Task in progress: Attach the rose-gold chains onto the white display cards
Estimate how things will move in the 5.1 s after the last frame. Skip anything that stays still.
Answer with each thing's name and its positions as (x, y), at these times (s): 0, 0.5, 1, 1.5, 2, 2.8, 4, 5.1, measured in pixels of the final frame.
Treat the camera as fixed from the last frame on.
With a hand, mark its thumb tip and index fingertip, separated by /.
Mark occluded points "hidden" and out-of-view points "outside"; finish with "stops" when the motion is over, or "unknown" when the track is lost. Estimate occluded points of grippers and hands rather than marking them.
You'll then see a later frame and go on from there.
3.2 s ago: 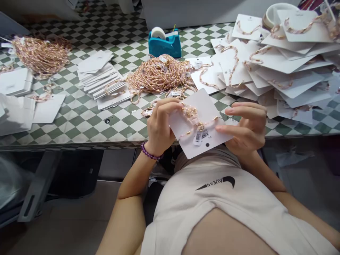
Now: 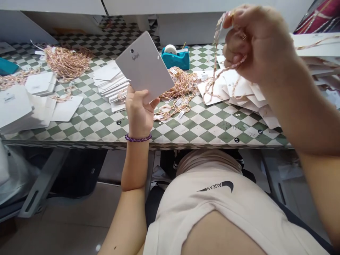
white display card: (144, 67) (168, 85) (168, 86) (172, 89) (187, 94) (192, 107) (204, 119) (208, 117)
rose-gold beaded chain: (217, 60) (204, 111) (208, 124) (212, 122) (206, 92) (194, 106) (199, 123) (202, 124)
left hand: (149, 91)/(144, 83) (166, 99)/(160, 85) (167, 101)/(160, 85) (170, 101)/(165, 90) (179, 104)/(179, 92) (187, 108)/(185, 99) (188, 110)/(188, 101) (185, 108)/(191, 104)
right hand: (227, 23)/(227, 27) (214, 87)/(204, 80) (215, 118)/(213, 113) (216, 107)/(216, 110) (222, 53)/(220, 57) (182, 48)/(185, 48) (211, 117)/(214, 109) (211, 125)/(220, 113)

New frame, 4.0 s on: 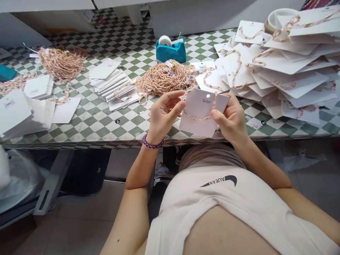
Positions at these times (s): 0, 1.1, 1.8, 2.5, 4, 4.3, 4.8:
white display card: (203, 113) (206, 110) (207, 116) (198, 105) (199, 103) (199, 103) (198, 99)
rose-gold beaded chain: (198, 117) (200, 118) (200, 128) (199, 117) (199, 119) (199, 120) (198, 116)
left hand: (186, 103)/(185, 95) (182, 101)/(188, 97) (191, 112)/(187, 115) (184, 102)/(181, 115) (180, 101)/(185, 111) (182, 103)/(184, 113) (183, 100)/(182, 113)
right hand: (210, 109)/(213, 101) (210, 118)/(219, 105) (212, 118)/(219, 109) (225, 96)/(229, 81) (222, 94)/(209, 94) (221, 94)/(206, 95) (225, 96)/(218, 95)

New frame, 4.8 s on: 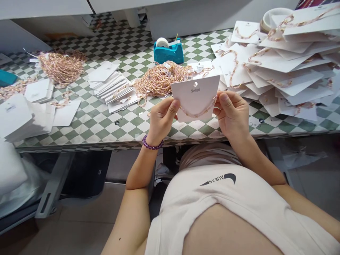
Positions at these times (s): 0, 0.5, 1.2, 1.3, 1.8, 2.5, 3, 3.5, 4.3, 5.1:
white display card: (195, 98) (194, 103) (203, 89) (208, 85) (231, 58) (203, 122) (204, 123) (203, 131) (207, 126) (205, 127)
rose-gold beaded chain: (195, 115) (192, 120) (189, 93) (190, 89) (194, 84) (201, 121) (204, 125) (201, 132) (206, 131) (205, 128)
left hand: (180, 101)/(180, 113) (180, 100)/(177, 115) (184, 104)/(186, 96) (179, 102)/(182, 100) (178, 104)/(172, 97) (200, 116)/(217, 111) (197, 114)/(209, 104) (192, 135)/(189, 118) (209, 134)/(204, 120) (195, 132)/(196, 129)
right hand: (221, 95)/(215, 94) (209, 102)/(207, 102) (209, 93)/(219, 96) (218, 92)/(218, 76) (254, 55)/outside (203, 107)/(205, 100) (207, 104)/(203, 92) (210, 135)/(207, 132) (214, 131)/(212, 128) (212, 129)/(213, 128)

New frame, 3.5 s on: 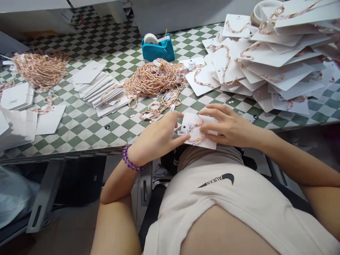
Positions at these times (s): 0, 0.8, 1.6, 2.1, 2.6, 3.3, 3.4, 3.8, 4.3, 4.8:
white display card: (198, 131) (203, 125) (200, 127) (201, 127) (203, 129) (204, 132) (204, 131) (204, 129) stops
rose-gold beaded chain: (197, 132) (202, 130) (200, 127) (201, 128) (204, 125) (204, 135) (204, 134) (204, 127) stops
left hand: (187, 135)/(183, 118) (204, 133)/(199, 119) (190, 132)/(191, 129) (195, 129)/(189, 131) (199, 139)/(199, 138) (216, 121)/(208, 123) (217, 121)/(209, 123) (204, 132)/(202, 116) (201, 127)/(198, 125) (202, 128)/(199, 124)
right hand: (205, 134)/(202, 131) (210, 130)/(208, 127) (207, 128)/(208, 126) (206, 128)/(209, 127) (206, 129)/(208, 126) (206, 127)/(208, 119) (206, 127)/(208, 118) (206, 128)/(206, 123) (207, 128)/(207, 126) (206, 129)/(209, 127)

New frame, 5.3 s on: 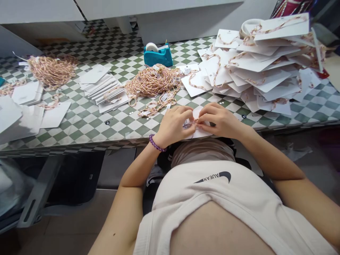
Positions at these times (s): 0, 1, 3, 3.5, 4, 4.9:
white display card: (197, 124) (195, 123) (188, 120) stops
rose-gold beaded chain: (196, 123) (194, 124) (189, 119) stops
left hand: (194, 122)/(192, 122) (196, 123)/(195, 122) (188, 120)/(187, 121) stops
right hand: (199, 123)/(198, 122) (200, 125)/(196, 124) (161, 44)/(162, 44) (163, 30)/(166, 37) (169, 32)/(171, 44) (171, 36)/(171, 45)

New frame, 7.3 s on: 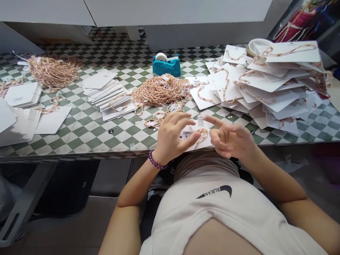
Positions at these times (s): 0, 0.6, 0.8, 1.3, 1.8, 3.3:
strip of clear tape: (200, 121) (197, 131) (198, 132) (198, 133) (196, 139) hidden
left hand: (201, 132)/(195, 128) (188, 126)/(187, 131) (189, 127)/(186, 133) (194, 133)/(192, 131) (189, 133)/(189, 137) (192, 132)/(191, 133)
right hand: (221, 127)/(199, 118) (215, 133)/(201, 135) (213, 135)/(202, 137) (215, 138)/(200, 136) (211, 145)/(192, 146) (200, 140)/(196, 135)

